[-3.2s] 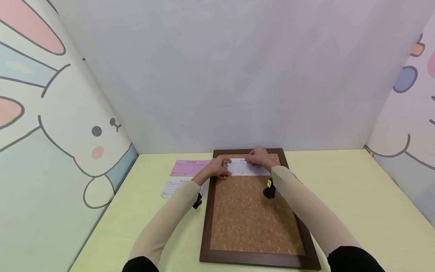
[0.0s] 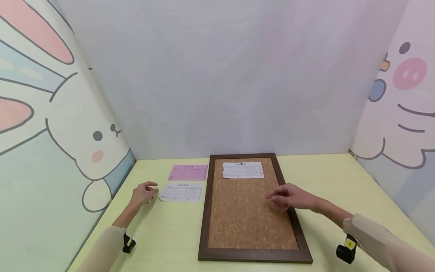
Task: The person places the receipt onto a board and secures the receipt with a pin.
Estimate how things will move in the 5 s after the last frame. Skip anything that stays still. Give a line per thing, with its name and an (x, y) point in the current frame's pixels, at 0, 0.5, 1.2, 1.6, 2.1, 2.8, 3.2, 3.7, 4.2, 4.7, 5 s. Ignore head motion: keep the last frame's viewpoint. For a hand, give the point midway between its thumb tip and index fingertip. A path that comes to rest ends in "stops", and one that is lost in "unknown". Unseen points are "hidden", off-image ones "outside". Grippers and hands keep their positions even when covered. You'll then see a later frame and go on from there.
white receipt: (181, 193) (184, 194) (184, 195) (184, 199) (185, 197) (187, 190) (189, 186) (189, 186) (203, 190) (211, 190) (214, 191)
left hand: (154, 191) (158, 194) (160, 199) (160, 199) (159, 202) (160, 200) (160, 197) (162, 198) (170, 201) (177, 202) (179, 202)
right hand: (272, 202) (275, 205) (273, 206) (274, 207) (269, 206) (265, 201) (251, 194) (241, 193) (227, 190) stops

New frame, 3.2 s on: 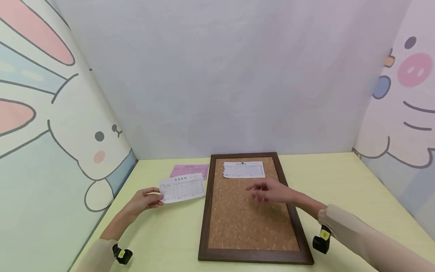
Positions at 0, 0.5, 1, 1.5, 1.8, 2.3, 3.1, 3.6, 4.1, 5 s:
white receipt: (182, 188) (184, 188) (194, 192) (201, 191) (204, 192) (208, 194) (227, 193) (234, 190) (242, 189) (245, 189)
left hand: (161, 197) (163, 198) (170, 201) (177, 202) (179, 202) (183, 203) (202, 199) (210, 192) (220, 191) (223, 188)
right hand: (251, 194) (241, 193) (226, 190) (225, 188) (227, 191) (232, 195) (251, 196) (258, 193) (265, 190) (268, 192)

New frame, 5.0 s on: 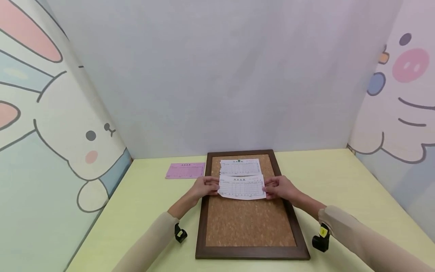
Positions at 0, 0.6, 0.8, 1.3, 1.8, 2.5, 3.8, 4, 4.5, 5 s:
orange push pin: (300, 201) (300, 201) (300, 201) (300, 201) (300, 201) (300, 201) (298, 198) (298, 198) (287, 187) (275, 183)
left hand: (220, 186) (220, 187) (220, 187) (223, 192) (223, 195) stops
right hand: (265, 190) (264, 188) (264, 188) (264, 189) (265, 194) (283, 187) (302, 203) (302, 200) (290, 188) (278, 186)

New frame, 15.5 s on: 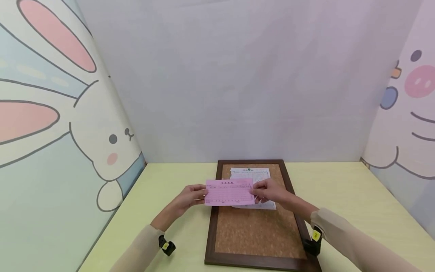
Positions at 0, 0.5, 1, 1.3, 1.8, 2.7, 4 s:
pink receipt: (230, 192) (238, 198) (244, 199) (247, 204) (252, 215) (253, 224) (254, 224)
left hand: (208, 193) (215, 199) (220, 199) (223, 204) (228, 215) (228, 217) (231, 226)
right hand: (250, 195) (259, 199) (266, 202) (270, 208) (277, 218) (281, 230) (304, 199)

